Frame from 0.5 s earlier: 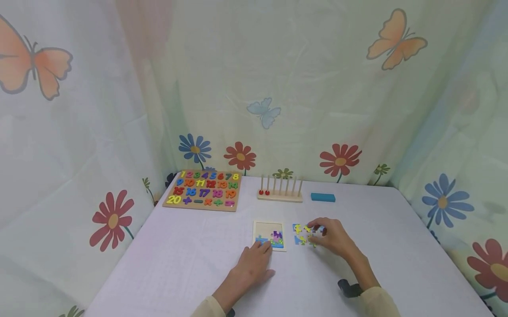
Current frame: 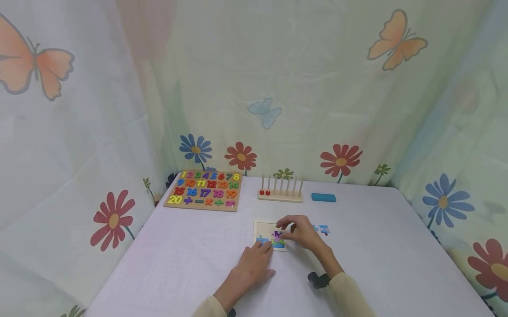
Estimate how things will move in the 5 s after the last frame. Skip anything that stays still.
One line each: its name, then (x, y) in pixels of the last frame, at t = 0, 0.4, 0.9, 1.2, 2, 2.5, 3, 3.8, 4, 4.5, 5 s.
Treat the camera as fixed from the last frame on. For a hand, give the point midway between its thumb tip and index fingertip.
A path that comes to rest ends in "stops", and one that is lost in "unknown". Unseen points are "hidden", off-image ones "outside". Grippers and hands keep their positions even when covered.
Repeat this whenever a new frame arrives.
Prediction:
purple jigsaw piece: (277, 235) (278, 234) (278, 234) (278, 234) (278, 234) (278, 233) (278, 234) (277, 234) (278, 234) (282, 233) (301, 231)
right hand: (290, 231) (287, 233) (287, 233) (286, 233) (287, 234) (289, 234) (290, 235) (290, 235) (291, 235) (295, 235) (313, 235)

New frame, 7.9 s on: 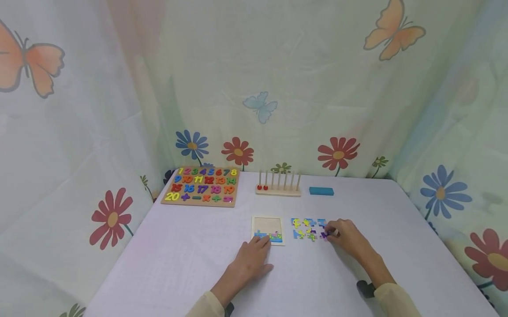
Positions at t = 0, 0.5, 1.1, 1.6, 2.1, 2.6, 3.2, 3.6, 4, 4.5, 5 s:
left hand: (282, 253) (282, 253) (283, 254) (284, 253) (277, 243) (267, 236) stops
right hand: (337, 237) (336, 238) (336, 238) (334, 232) (305, 233) (273, 236) (275, 233) (275, 234) stops

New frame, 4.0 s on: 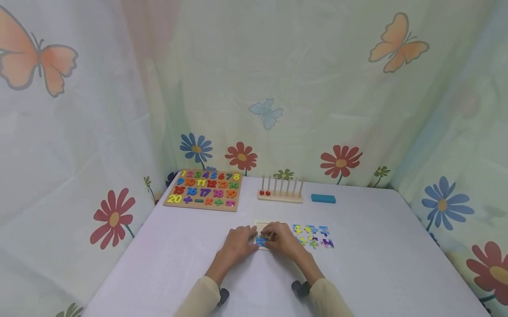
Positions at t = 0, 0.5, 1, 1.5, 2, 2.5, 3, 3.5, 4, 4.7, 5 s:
blue corner jigsaw piece: (260, 240) (261, 241) (261, 241) (260, 241) (260, 241) (261, 241) (261, 240) (262, 240) (269, 237) (294, 240) (301, 249)
right hand: (274, 239) (273, 239) (273, 238) (273, 239) (272, 238) (271, 237) (271, 236) (272, 235) (281, 230) (307, 235) (315, 244)

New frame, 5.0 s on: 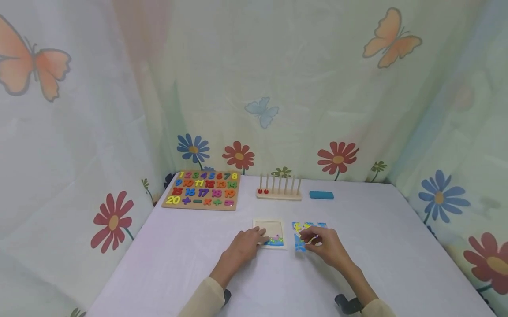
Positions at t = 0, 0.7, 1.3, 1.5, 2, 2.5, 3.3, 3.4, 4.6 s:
right hand: (314, 241) (315, 248) (313, 247) (311, 251) (312, 252) (313, 251) (312, 242) (309, 239) (283, 236)

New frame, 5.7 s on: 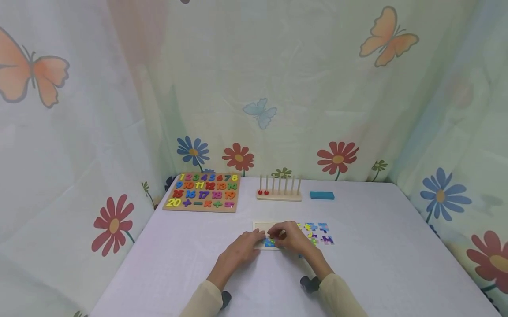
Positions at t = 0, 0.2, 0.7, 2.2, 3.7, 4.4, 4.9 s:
blue and green jigsaw piece: (270, 242) (269, 242) (269, 242) (270, 242) (291, 232) (311, 242) (317, 250)
right hand: (282, 239) (281, 238) (282, 239) (284, 239) (306, 231) (328, 240) (333, 248)

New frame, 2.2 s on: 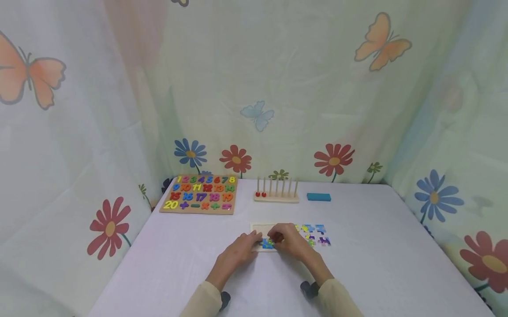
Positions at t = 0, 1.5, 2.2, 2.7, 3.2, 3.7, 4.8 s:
blue and green jigsaw piece: (268, 244) (288, 234) (309, 243) (314, 252) (315, 255) stops
right hand: (281, 241) (303, 232) (325, 241) (330, 249) (330, 253) (329, 253) (319, 244)

